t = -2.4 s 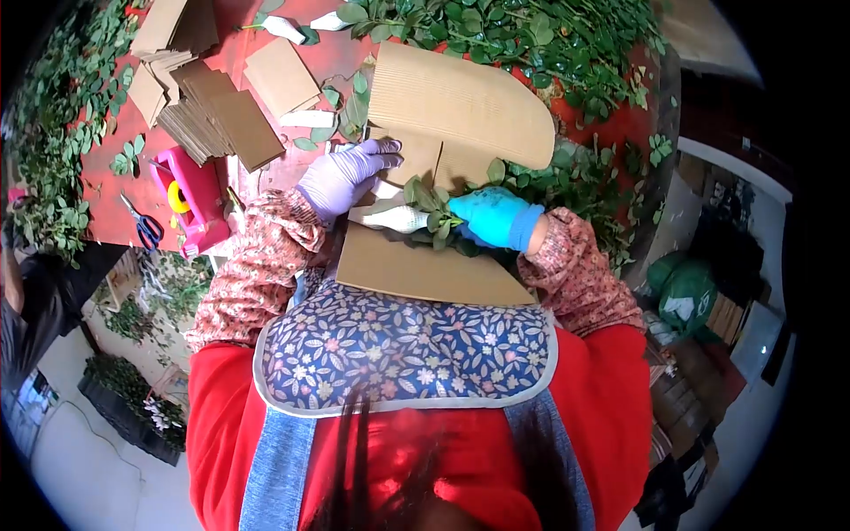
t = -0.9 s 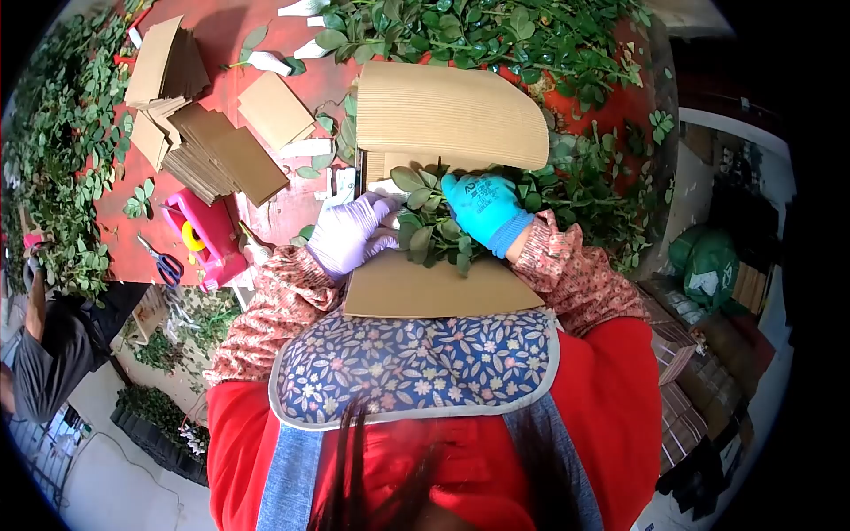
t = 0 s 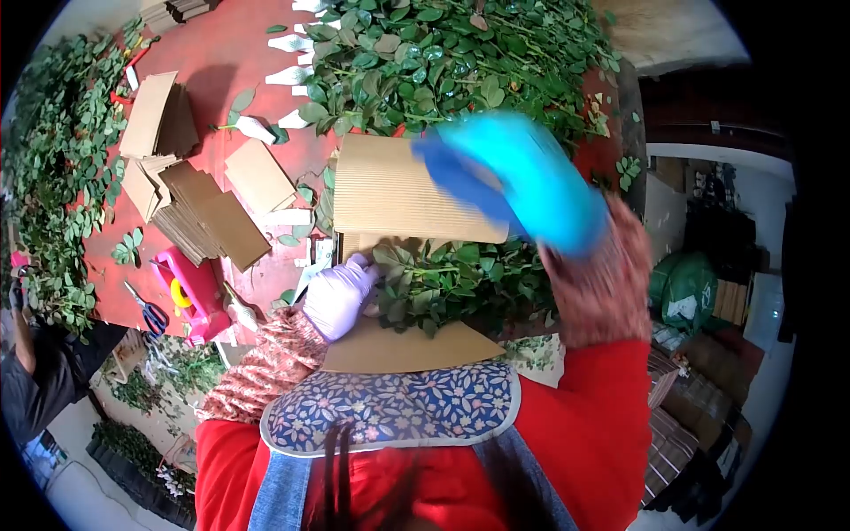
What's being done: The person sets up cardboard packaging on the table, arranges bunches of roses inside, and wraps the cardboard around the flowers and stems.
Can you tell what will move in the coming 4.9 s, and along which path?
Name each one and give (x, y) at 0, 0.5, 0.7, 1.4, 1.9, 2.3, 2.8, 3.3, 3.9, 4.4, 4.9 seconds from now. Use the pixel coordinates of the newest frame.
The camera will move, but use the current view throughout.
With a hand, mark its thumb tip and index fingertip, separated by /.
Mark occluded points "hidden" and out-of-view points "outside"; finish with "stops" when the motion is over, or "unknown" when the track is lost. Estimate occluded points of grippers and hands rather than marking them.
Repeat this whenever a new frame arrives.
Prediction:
pale pink rose with leafy stem: hidden (401, 116) (528, 40) (423, 267) (433, 276) stops
pale pink rose with leafy stem: hidden hidden hidden hidden hidden (414, 82) outside (457, 254) (458, 262) (458, 270) (452, 248)
white mesh bud sleeve: hidden hidden hidden hidden hidden hidden hidden (384, 241) (378, 235) (393, 267) (394, 242)
left hand: (371, 297)/(378, 270) (368, 292)/(376, 268) (369, 288)/(373, 267) (359, 284)/(371, 260) (363, 287)/(377, 266) (365, 296)/(375, 265) (367, 293)/(375, 266) (362, 287)/(377, 256) (364, 283)/(382, 256) (368, 283)/(384, 254) (365, 287)/(379, 261)
right hand: (435, 181)/(436, 171) (420, 113)/(415, 106) (516, 99)/(519, 85) (483, 257)/(478, 246) (491, 257)/(478, 247) (386, 79)/(390, 67) (585, 25)/(572, 7) (500, 269)/(489, 263) (480, 289)/(484, 271) (435, 276)/(426, 263) (423, 251)/(429, 244)

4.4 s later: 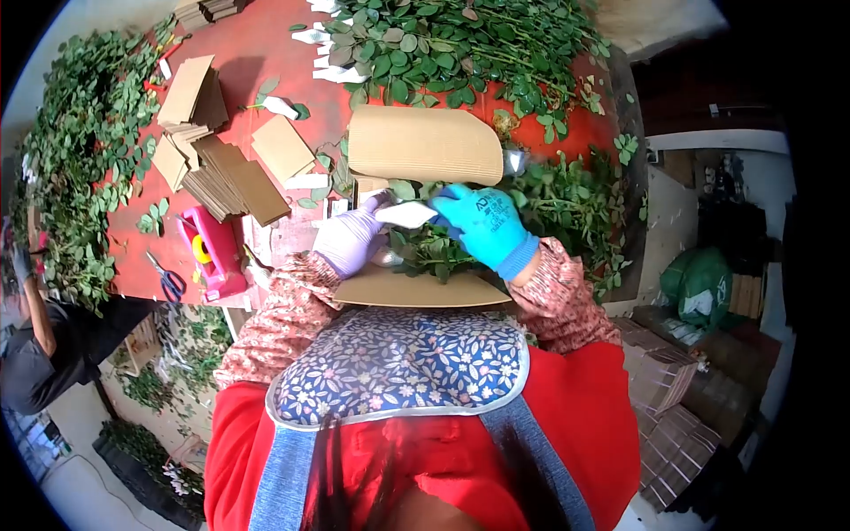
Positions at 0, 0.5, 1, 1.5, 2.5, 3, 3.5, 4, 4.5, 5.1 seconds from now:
pale pink rose with leafy stem: (465, 210) (460, 199) (453, 197) (449, 202) (443, 198) stops
white mesh bud sleeve: (405, 214) (406, 198) (395, 192) (378, 193) (320, 214) hidden hidden hidden hidden hidden
white mesh bud sleeve: hidden hidden (384, 230) (384, 230) (384, 230) (384, 230) (379, 232) (358, 222) hidden hidden
left hand: (381, 234)/(396, 205) (379, 239)/(392, 213) (374, 226)/(378, 205) (343, 196)/(340, 198) (300, 193)/(308, 186) (369, 212)/(370, 219) (360, 229)/(353, 225) (329, 229)/(327, 237) (308, 297)/(304, 286) (372, 256)/(365, 253)
right hand: (445, 221)/(436, 208) (433, 206)/(439, 200) (430, 205)/(429, 182) (431, 206)/(429, 190) (437, 210)/(434, 183) (436, 229)/(427, 214) (431, 244)/(435, 235) (437, 239)/(436, 232) (443, 237)/(432, 224) (415, 260)/(424, 258)

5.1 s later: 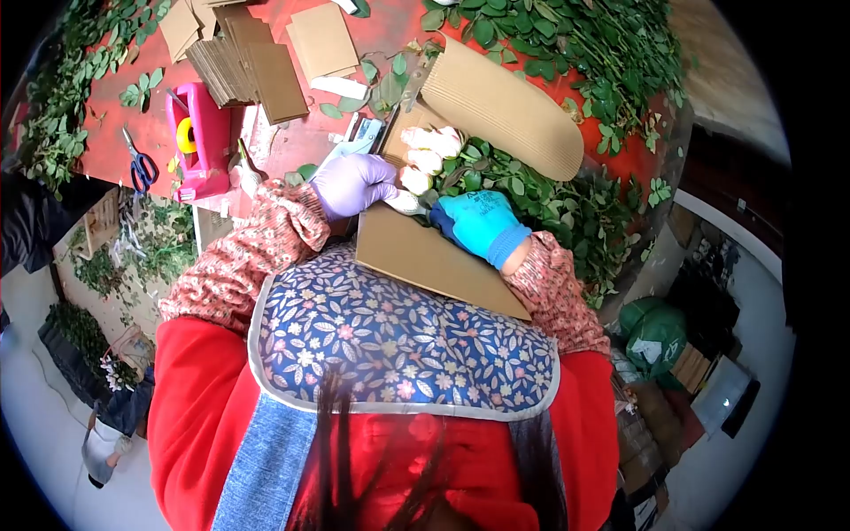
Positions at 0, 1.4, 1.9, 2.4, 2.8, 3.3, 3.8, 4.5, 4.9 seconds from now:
pale pink rose with leafy stem: (494, 165) (494, 165) (494, 165) (494, 165) (494, 165) (510, 173) (494, 219) stops
left hand: (395, 197)/(387, 191) (394, 206)/(384, 184) (403, 208)/(377, 184) (406, 194)/(419, 183) (424, 187)/(442, 171) (409, 192)/(426, 174) (410, 199)/(435, 183) (401, 194)/(426, 179) (418, 183)/(445, 166)
right hand: (439, 217)/(448, 217) (447, 220)/(452, 218) (443, 208)/(444, 189) (450, 191)/(454, 176) (452, 189)/(456, 174) (485, 179)/(489, 165) (468, 169)/(469, 145) (466, 162)/(468, 150) (460, 165)/(461, 149)

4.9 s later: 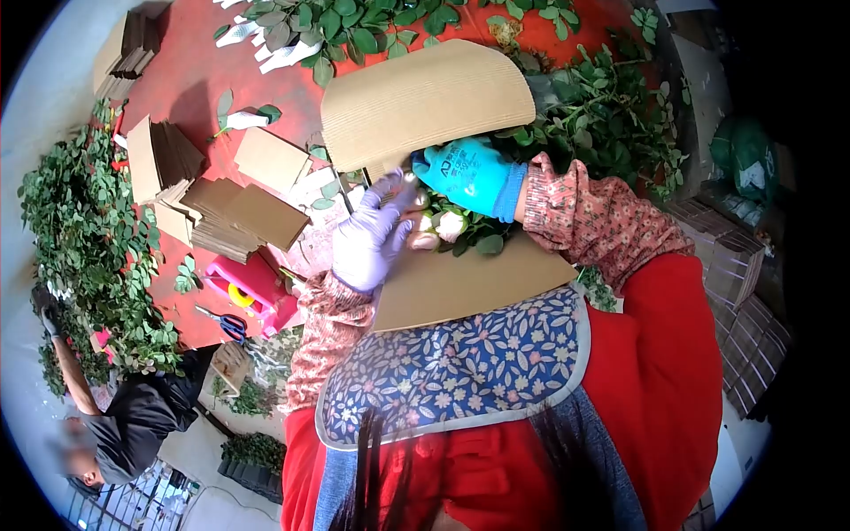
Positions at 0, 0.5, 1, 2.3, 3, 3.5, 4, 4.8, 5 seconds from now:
pale pink rose with leafy stem: (489, 216) (486, 215) (458, 161) (440, 162) (436, 166) (436, 166) (436, 166) (449, 148) (455, 146)
left hand: (408, 225)/(416, 196) (416, 199)/(415, 175) (405, 197)/(406, 188) (381, 205)/(395, 188) (379, 232)/(374, 215) (387, 231)/(381, 210) (379, 234)/(373, 212) (389, 193)/(373, 189) (363, 205)/(354, 197)
right hand: (437, 175)/(428, 160) (474, 204)/(471, 198) (446, 164)/(425, 146) (427, 182)/(409, 159) (449, 211)/(447, 184) (441, 214)/(456, 192) (438, 208)/(444, 188) (420, 181)/(436, 172) (422, 181)/(435, 173)

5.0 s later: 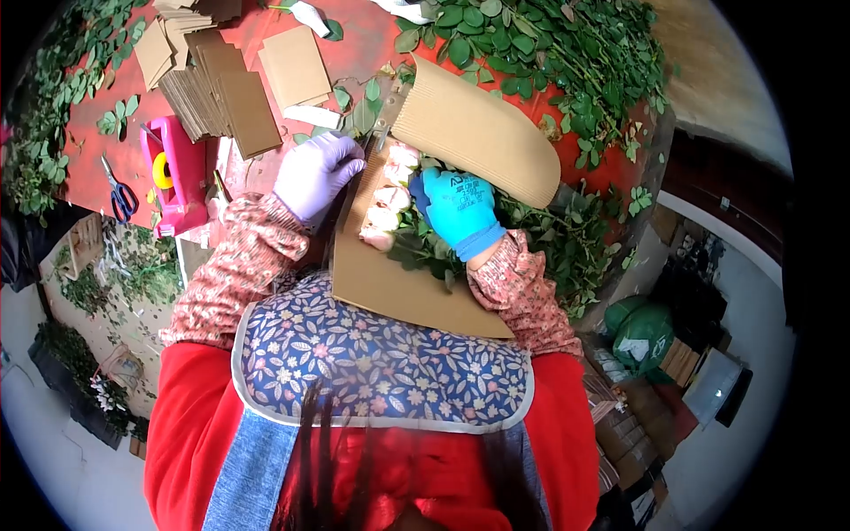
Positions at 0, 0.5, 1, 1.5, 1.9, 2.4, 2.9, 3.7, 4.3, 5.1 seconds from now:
large corrugated cardboard wrapper: (475, 131) (475, 131) (475, 131) (475, 131) (475, 131) (475, 131) (475, 131) (404, 223) (409, 227) (427, 244)
small cardboard rectangle: (252, 114) (252, 114) (252, 114) (252, 114) (252, 114) (252, 114) (252, 114) (252, 114) (284, 65) (411, 190)
left hand: (364, 168)/(362, 156) (395, 199)/(403, 187) (395, 195)/(405, 167) (392, 215)/(389, 202) (389, 216)/(389, 202) (386, 239)/(423, 169) (382, 230)/(416, 162) (305, 152)/(311, 135) (292, 70)/(253, 40) (401, 202)/(404, 187)
right hand: (419, 186)/(433, 187) (424, 187)/(434, 188) (424, 218)/(429, 217) (415, 233)/(420, 227) (419, 235)/(423, 235) (412, 242)/(422, 235) (562, 135)/(550, 111) (417, 228)/(421, 186) (416, 226)/(419, 183) (436, 239)/(439, 209)

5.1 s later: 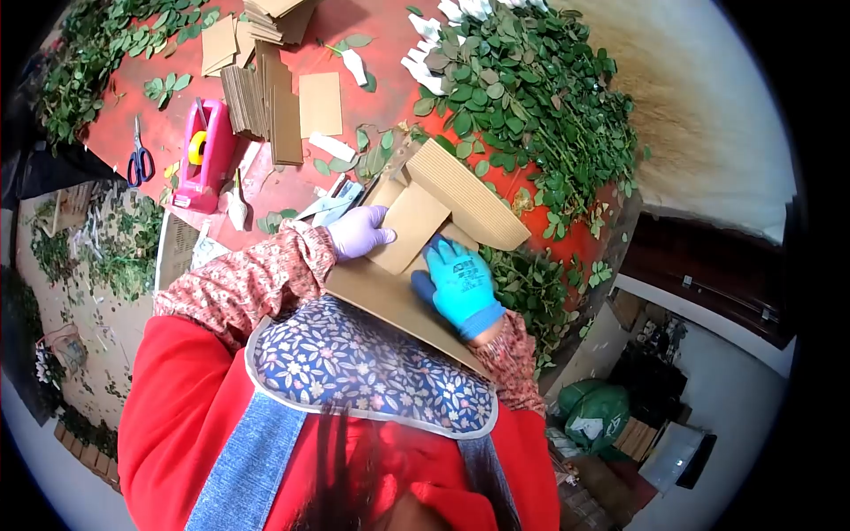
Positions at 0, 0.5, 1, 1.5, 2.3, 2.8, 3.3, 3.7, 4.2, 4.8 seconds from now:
small cardboard rectangle: (408, 228) (387, 223) (395, 221) (424, 232) stops
left hand: (397, 237)/(400, 227) (372, 265)/(355, 236) (383, 241)/(394, 195) (381, 246)/(411, 201) (376, 244)/(407, 198) (355, 209)/(370, 190) (368, 246)/(369, 230) (384, 247)/(408, 200) (381, 231)/(398, 192) (375, 243)/(393, 202)
right hand: (420, 275)/(427, 250) (390, 257)/(400, 211) (385, 260)/(399, 215) (512, 266)/(512, 248) (520, 280)/(531, 266) (397, 253)/(409, 213) (397, 253)/(407, 215) (400, 252)/(412, 218) (403, 253)/(404, 229) (402, 297)/(403, 261)

